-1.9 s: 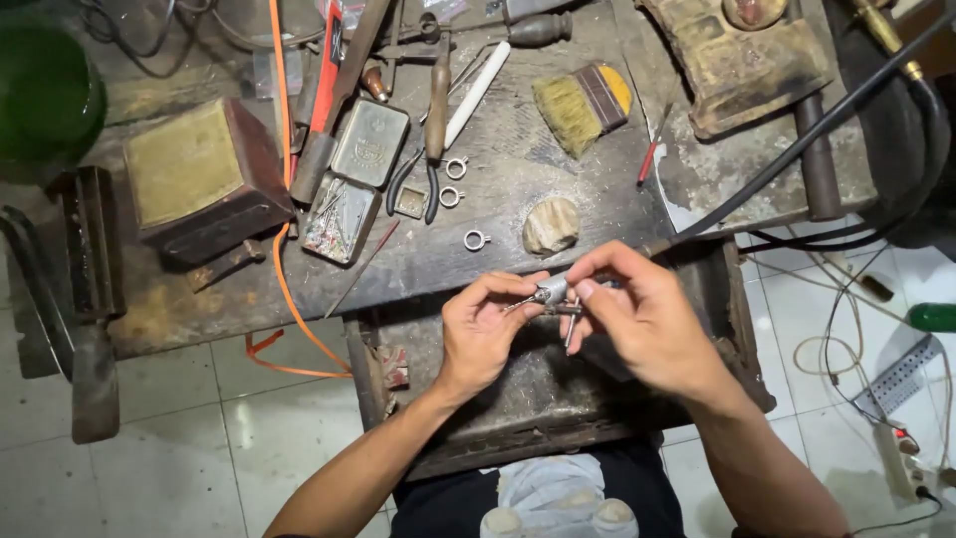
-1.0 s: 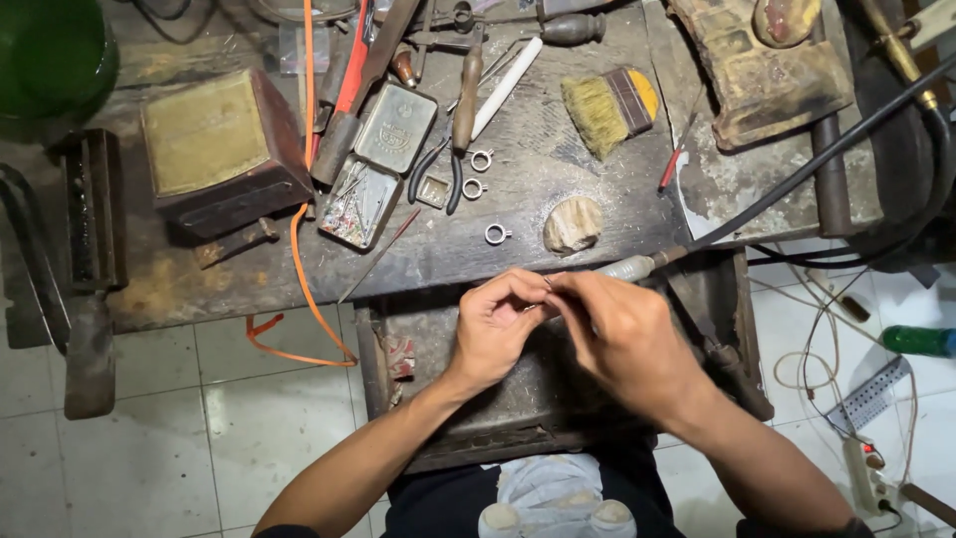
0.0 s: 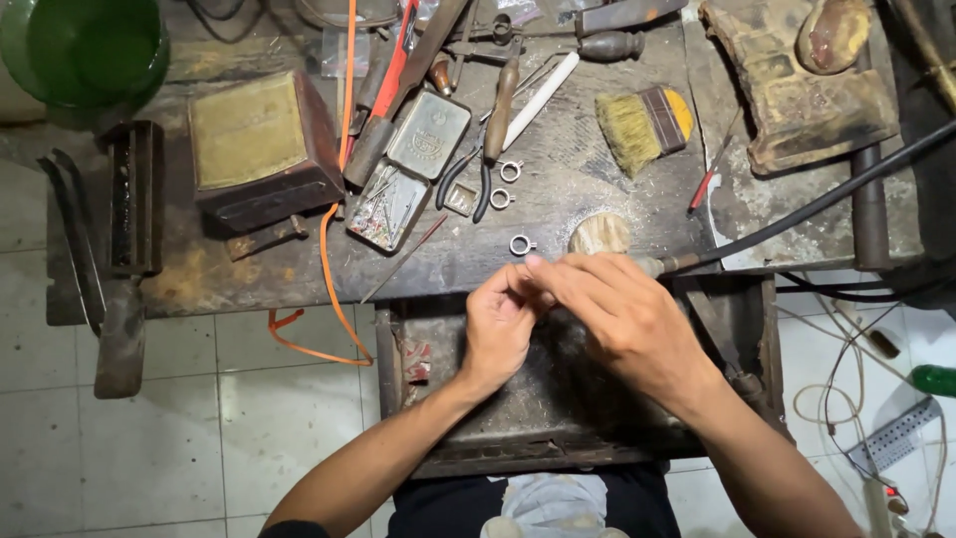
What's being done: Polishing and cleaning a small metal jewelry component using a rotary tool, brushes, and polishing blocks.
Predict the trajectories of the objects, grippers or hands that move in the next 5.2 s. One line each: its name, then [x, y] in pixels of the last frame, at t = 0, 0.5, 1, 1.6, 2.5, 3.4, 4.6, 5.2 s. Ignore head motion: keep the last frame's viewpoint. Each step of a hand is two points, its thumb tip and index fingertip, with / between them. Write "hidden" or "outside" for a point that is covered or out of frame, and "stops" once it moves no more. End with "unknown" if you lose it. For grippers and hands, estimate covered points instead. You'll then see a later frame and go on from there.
silver rotary tool handpiece: [620, 269] [631, 284] [682, 275] [673, 285] [664, 284] [681, 282] [636, 262] [659, 263]
wooden-handled hand tool: [500, 109] [500, 109] [500, 109] [504, 103] [550, 99] stops
thin metal rotary bit: [508, 266] [476, 245] [442, 223] [442, 227] stops
small metal rotary burr: hidden hidden hidden hidden hidden hidden [554, 272] [577, 281]
left hand: [556, 290]/[541, 298] [557, 292]/[545, 301] [477, 247]/[473, 224] [508, 152]/[492, 126] [419, 86]/[437, 91] [464, 87]/[468, 90] [544, 273]/[537, 280] [569, 288]/[548, 300]
right hand: [563, 288]/[531, 270] [590, 297]/[568, 292] [643, 269]/[627, 250] [653, 291]/[614, 271] [647, 293]/[602, 275] [631, 277]/[627, 263] [630, 285]/[587, 269] [654, 299]/[627, 282]

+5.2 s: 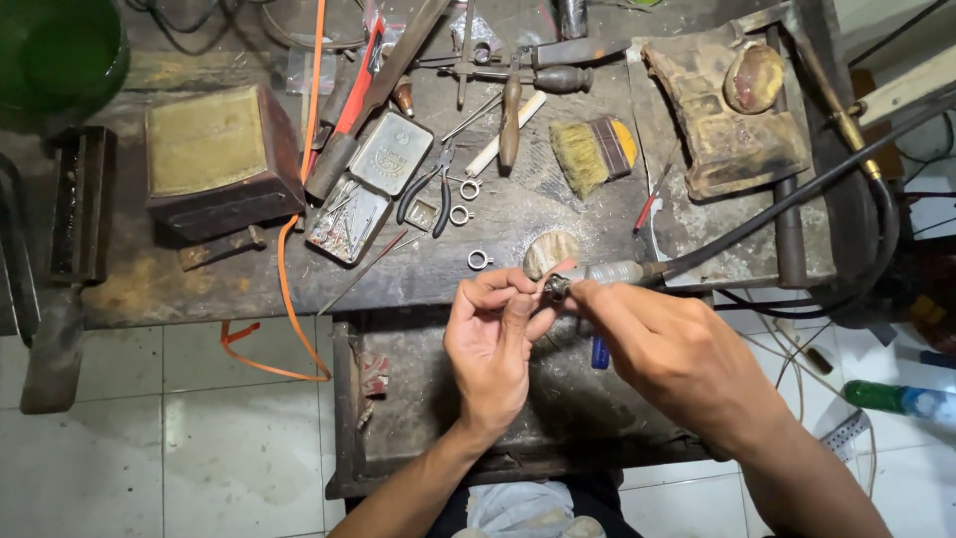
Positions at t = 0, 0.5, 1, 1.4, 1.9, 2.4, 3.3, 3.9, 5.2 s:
silver rotary tool handpiece: [605, 275] [600, 279] [594, 279] [591, 276] [587, 276] [589, 268] [596, 286] [592, 294] [591, 293]
metal T-handle chuck key: hidden [575, 309] [570, 308] [566, 306] [568, 273] [566, 283] [562, 296] [564, 306] [590, 333]
left hand: [524, 298]/[504, 310] [523, 295]/[505, 305] [516, 291]/[499, 298] [539, 298]/[534, 303] [540, 292]/[527, 294] [539, 295]/[525, 276] [542, 301]/[532, 298] [545, 312]/[532, 307] [566, 329]/[550, 335]
right hand: [600, 308]/[576, 292] [621, 307]/[573, 277] [619, 306]/[568, 275] [609, 308]/[569, 282] [636, 310]/[570, 280] [614, 319]/[559, 279] [590, 295]/[566, 279] [575, 333]/[571, 309] [592, 346]/[602, 328]

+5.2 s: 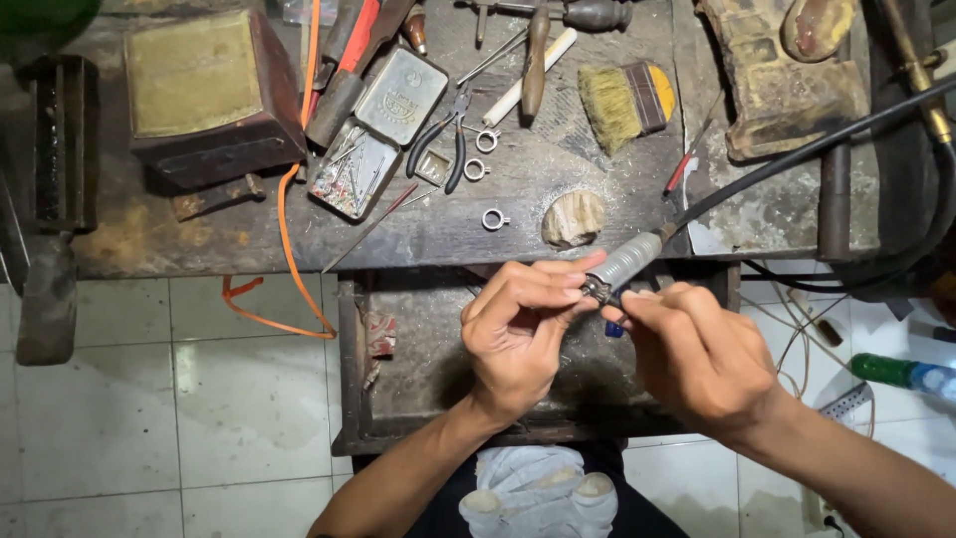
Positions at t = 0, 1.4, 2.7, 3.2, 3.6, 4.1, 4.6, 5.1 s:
silver rotary tool handpiece: [626, 262] [641, 268] [610, 304] [697, 316] [737, 268] [740, 245] [680, 234] [683, 243]
metal T-handle chuck key: [618, 303] [633, 289] [558, 99] stops
white polishing stick: [529, 78] [529, 78] [529, 78] [529, 78] [529, 78] [495, 85] [572, 224] [579, 223]
small metal rotary burr: hidden hidden hidden [608, 291] [639, 243] [648, 226] [582, 228] [587, 232]
left hand: [595, 299]/[577, 305] [603, 290]/[589, 280] [580, 338]/[538, 345] [461, 272]/[449, 271] [504, 152]/[500, 125] [484, 125]/[474, 103] [561, 278]/[568, 227] [567, 272]/[572, 225]
right hand: [622, 318]/[633, 300] [652, 283]/[644, 295] [620, 356]/[584, 301] [665, 298]/[705, 300] [720, 256]/[735, 246] [723, 235]/[736, 227] [653, 226]/[673, 217] [659, 228]/[680, 223]

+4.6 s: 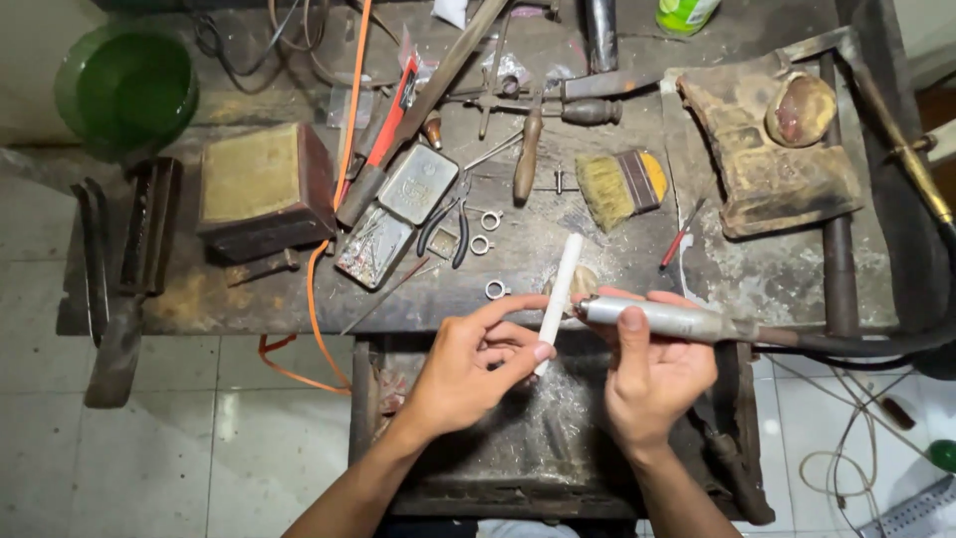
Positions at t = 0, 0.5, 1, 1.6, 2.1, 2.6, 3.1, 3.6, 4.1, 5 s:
silver rotary tool handpiece: [657, 317] [661, 325] [686, 319] [688, 258] [669, 262] [661, 270] [661, 272] [657, 264] [655, 256] [650, 260]
white polishing stick: [557, 303] [565, 303] [483, 159] stops
small silver ring: [494, 288] [494, 288] [494, 288] [566, 265] [571, 267] stops
small metal rotary burr: [566, 308] [571, 312] [598, 303] [610, 261] [589, 269] [585, 268] [584, 268] [578, 264] hidden hidden
left hand: [546, 354]/[553, 306] [549, 349]/[556, 305] [491, 235]/[494, 218] [557, 272]/[567, 235] [564, 273]/[576, 251] [568, 274]/[570, 262] [564, 272]/[562, 268] stops
right hand: [629, 309]/[653, 300] [635, 311]/[659, 306] [668, 298]/[686, 296] [735, 223]/[696, 243] [690, 222]/[667, 256] [676, 228]/[658, 260] [679, 230]/[659, 263] [666, 214]/[642, 252] [648, 211]/[640, 253] [647, 217]/[637, 255]

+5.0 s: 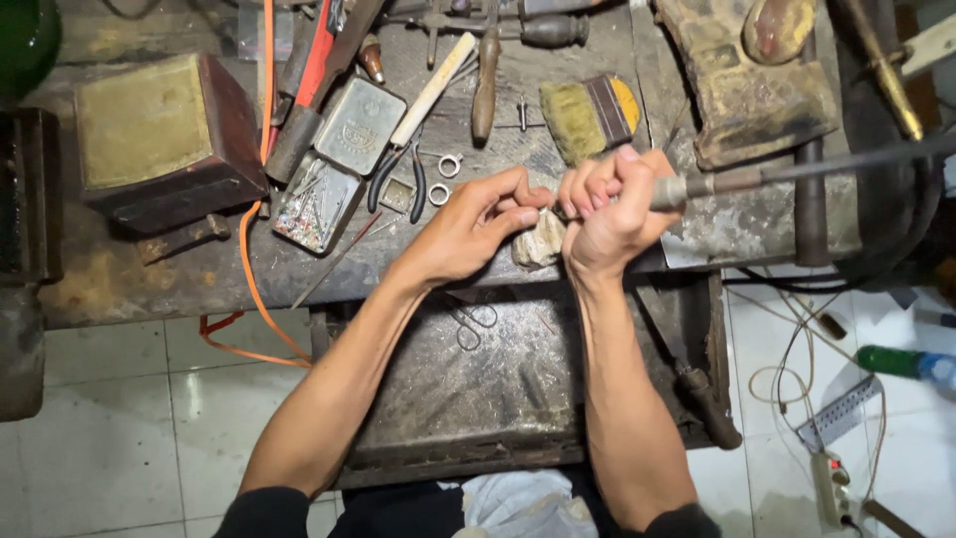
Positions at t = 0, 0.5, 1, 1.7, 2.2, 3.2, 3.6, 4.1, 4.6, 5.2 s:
silver rotary tool handpiece: [627, 196] [640, 207] [636, 207] [627, 205] [640, 210] [655, 207] [647, 189] [643, 212] stops
small silver ring: [544, 211] [543, 210] [544, 210] [546, 212] [548, 207] [530, 193] [521, 194] [534, 212] [537, 208] [542, 210]
left hand: [537, 216]/[529, 217] [538, 217]/[535, 214] [537, 215]/[532, 212] [539, 214]/[531, 216] [543, 209]/[538, 209] [518, 192]/[535, 170] [510, 178]/[530, 174] [539, 218]/[546, 199] [531, 214]/[547, 184] [535, 217]/[545, 199]
right hand: [623, 146]/[613, 191] [648, 158]/[635, 200] [642, 157]/[629, 200] [620, 154]/[617, 197] [641, 161]/[633, 201] [685, 155]/[658, 196] [684, 142]/[646, 178] [670, 163]/[644, 203] [658, 172]/[644, 212] [647, 171]/[636, 210]

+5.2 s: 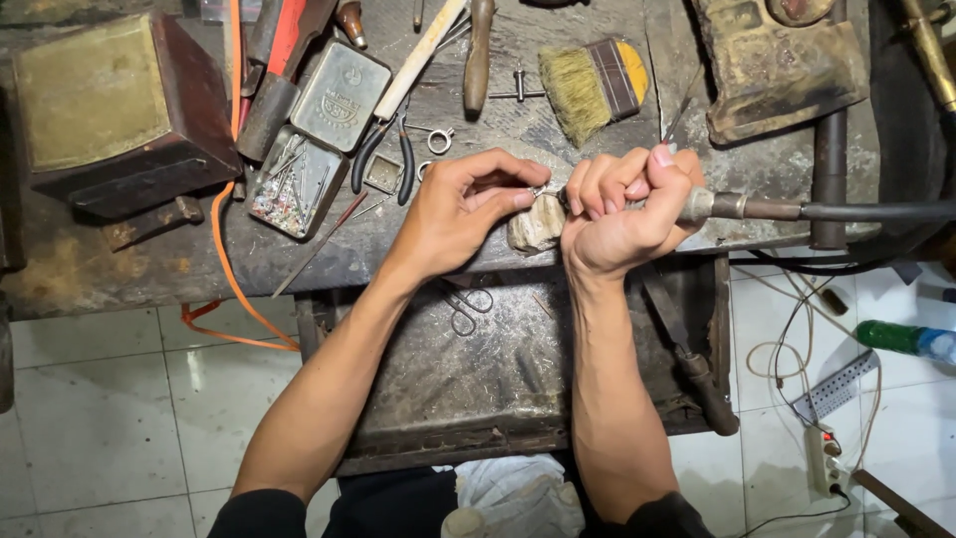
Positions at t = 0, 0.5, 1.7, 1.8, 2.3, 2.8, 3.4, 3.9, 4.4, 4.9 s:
silver rotary tool handpiece: [645, 200] [640, 199] [631, 186] [630, 187] [627, 190] [643, 195] [633, 195] [626, 195] stops
left hand: [532, 199]/[542, 178] [528, 196]/[538, 175] [530, 200]/[520, 206] [532, 199]/[520, 206] [528, 201]/[516, 205] [526, 201]/[530, 200] [529, 201]/[526, 201] [527, 198]/[520, 204] stops
right hand: [655, 149]/[642, 192] [654, 149]/[641, 193] [631, 136]/[626, 186] [633, 138]/[627, 187] [626, 143]/[622, 188] [650, 149]/[643, 191] [631, 148]/[628, 196] [623, 149]/[626, 197] stops

